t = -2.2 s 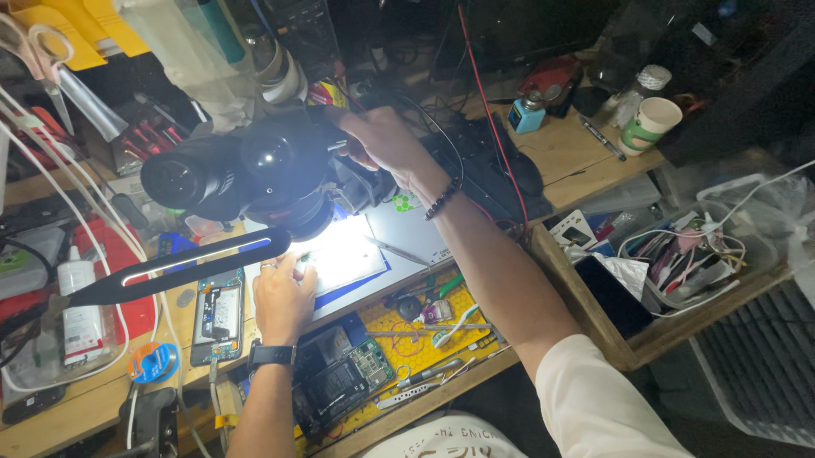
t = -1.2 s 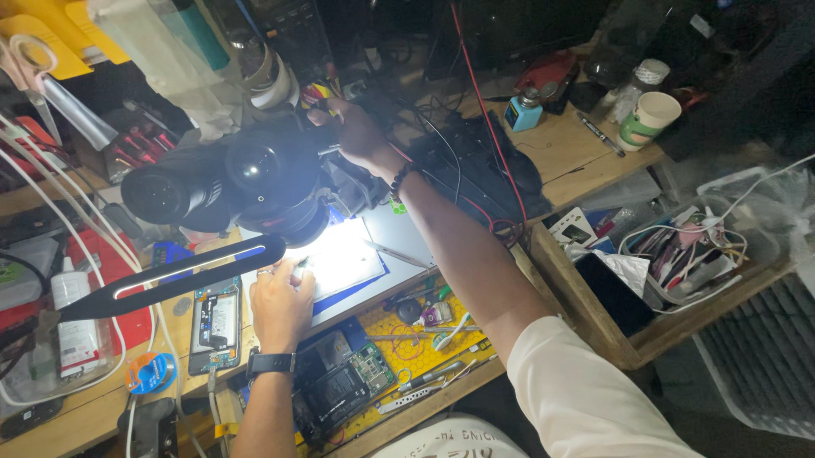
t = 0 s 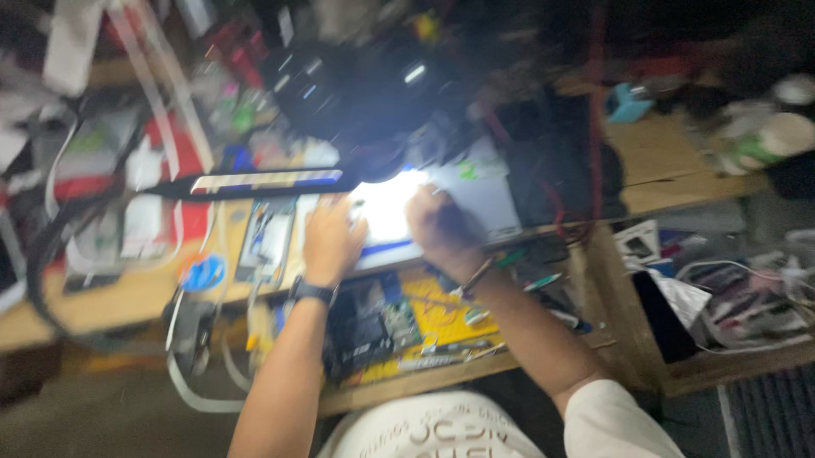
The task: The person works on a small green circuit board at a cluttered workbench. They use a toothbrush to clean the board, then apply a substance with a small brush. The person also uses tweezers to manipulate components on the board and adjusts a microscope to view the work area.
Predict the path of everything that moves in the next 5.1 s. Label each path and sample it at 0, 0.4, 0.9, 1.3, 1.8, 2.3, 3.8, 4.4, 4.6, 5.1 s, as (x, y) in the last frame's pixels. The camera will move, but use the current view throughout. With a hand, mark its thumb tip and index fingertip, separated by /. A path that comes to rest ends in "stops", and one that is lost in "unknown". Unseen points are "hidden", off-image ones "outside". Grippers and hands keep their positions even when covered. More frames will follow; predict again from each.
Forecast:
right hand: (410, 215)/(411, 216) (393, 218)/(392, 217) (385, 220)/(388, 215) (382, 221)/(386, 215) (380, 218)/(384, 211) (382, 218)/(382, 209) (382, 219)/(385, 215) (383, 219)/(388, 215) (385, 216)/(391, 212) (387, 214)/(396, 214)

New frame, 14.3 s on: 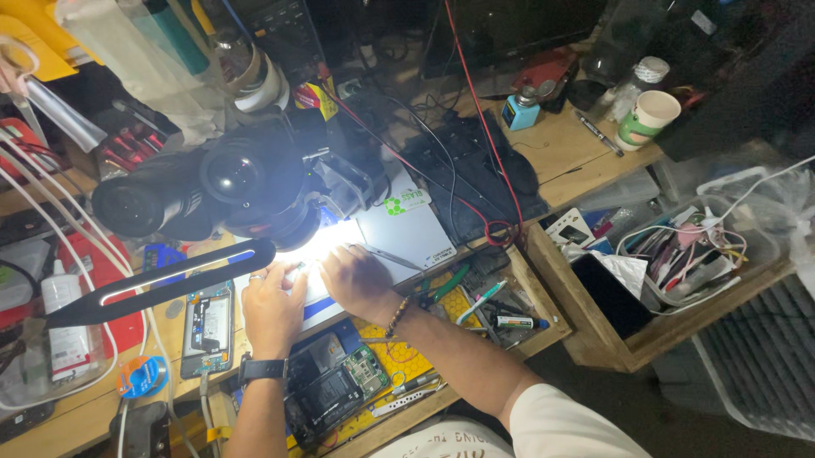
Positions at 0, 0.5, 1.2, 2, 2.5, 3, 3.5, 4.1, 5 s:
small green circuit board: (295, 268) (297, 269) (295, 270) (292, 270) (288, 284) (293, 286) (295, 303) (292, 304) (285, 297)
metal tweezers: (395, 260) (395, 260) (395, 260) (395, 260) (395, 260) (395, 260) (395, 260) (395, 260) (379, 248)
left hand: (304, 276)/(295, 266) (303, 276)/(296, 265) (300, 278)/(292, 267) (301, 278)/(286, 276) (293, 296)/(283, 293) (291, 298)/(283, 294) (288, 322)/(292, 313) (295, 317)/(281, 305) (282, 306)/(276, 297)
right hand: (319, 269)/(325, 269) (320, 270)/(326, 268) (316, 272)/(324, 268) (313, 264)/(320, 262) (306, 282)/(309, 280) (305, 288)/(309, 285) (383, 329)/(382, 324) (384, 310)/(383, 305) (378, 257)/(381, 249)

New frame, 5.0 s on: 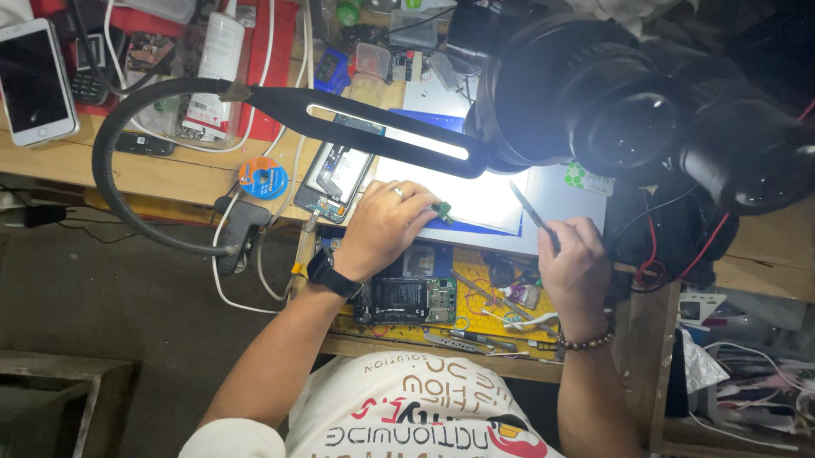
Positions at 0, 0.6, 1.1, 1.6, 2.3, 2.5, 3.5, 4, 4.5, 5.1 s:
metal tweezers: (535, 216) (526, 248) (489, 241) (465, 213) (466, 212) (466, 211) (465, 207) (460, 206) (463, 208) (465, 212)
left hand: (433, 215)/(434, 203) (442, 220)/(435, 187) stops
right hand: (539, 231)/(547, 225) (518, 253)/(508, 225) (488, 248)/(481, 228) (473, 220)/(473, 210) (476, 218)/(475, 210) (475, 217)/(474, 209) (470, 214)/(472, 205) (466, 216)/(467, 206) (466, 217)/(466, 207) (471, 221)/(471, 212)

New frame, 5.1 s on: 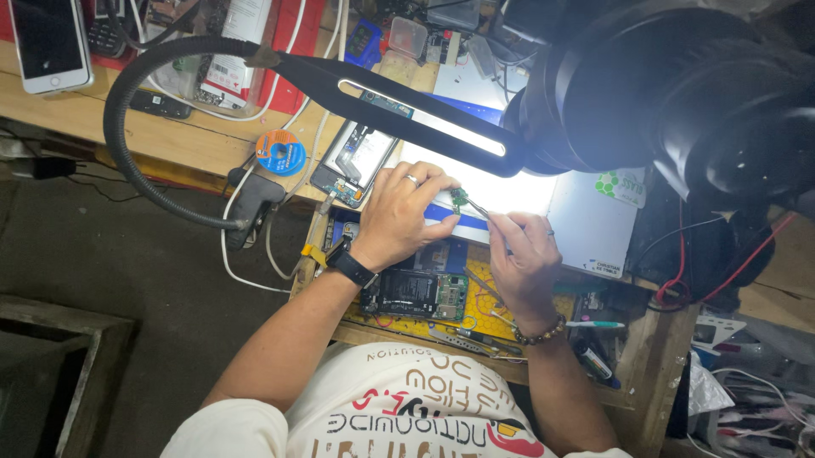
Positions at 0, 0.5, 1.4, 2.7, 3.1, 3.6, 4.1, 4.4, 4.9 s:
metal tweezers: (484, 212) (480, 220) (479, 222) (498, 222) (522, 289) (529, 303) (517, 287) hidden hidden
left hand: (455, 219)/(455, 186) (454, 220)/(455, 188) (454, 221)/(454, 188) (453, 221)/(458, 189) (452, 201)/(455, 193) (431, 245)/(436, 227) (394, 313)/(400, 257) (391, 319)/(401, 265) (402, 302)/(403, 281)
right hand: (491, 223)/(492, 215) (490, 235)/(493, 225) (492, 236)/(493, 227) (504, 233)/(505, 224) (520, 293)/(528, 283) (527, 307)/(533, 296) (501, 283)/(511, 271) (465, 224)/(477, 210) (451, 203)/(463, 190)

